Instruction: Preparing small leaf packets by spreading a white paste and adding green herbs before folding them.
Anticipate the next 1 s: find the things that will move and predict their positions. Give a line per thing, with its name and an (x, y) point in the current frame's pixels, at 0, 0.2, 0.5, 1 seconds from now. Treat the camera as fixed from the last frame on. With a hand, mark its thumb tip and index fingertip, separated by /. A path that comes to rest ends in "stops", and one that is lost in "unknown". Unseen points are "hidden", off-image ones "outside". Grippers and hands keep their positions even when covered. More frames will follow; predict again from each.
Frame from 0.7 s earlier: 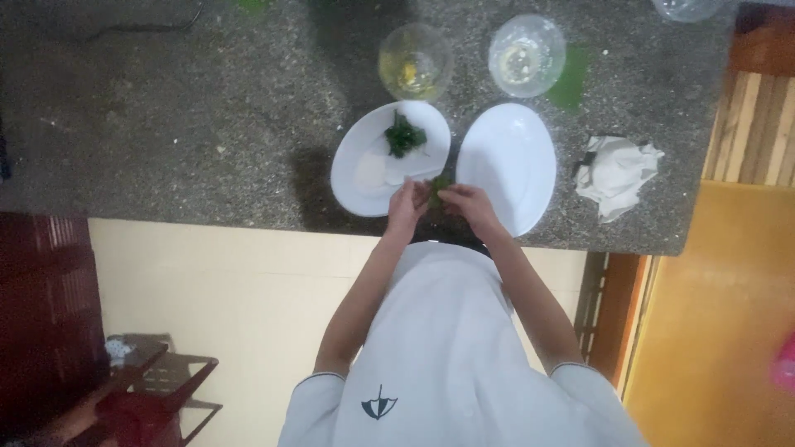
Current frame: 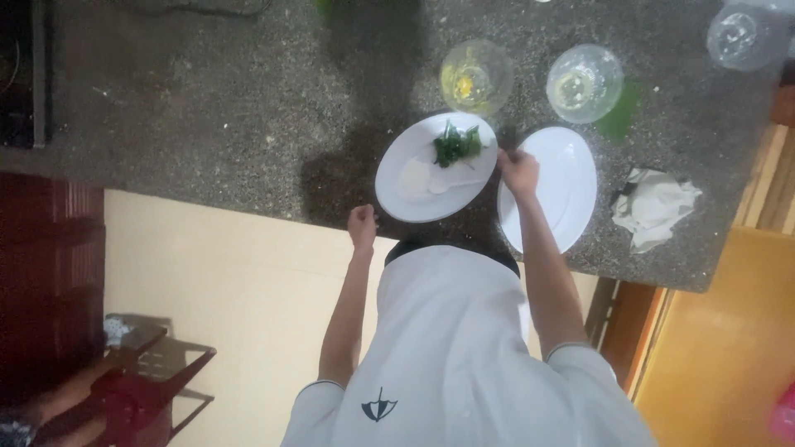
left hand: (369, 208)/(368, 208) (363, 197)/(371, 202) (382, 176)/(395, 190) (475, 189)/(474, 179)
right hand: (504, 154)/(504, 160) (551, 199)/(545, 199) (589, 265)/(567, 271) (596, 220)/(610, 216)

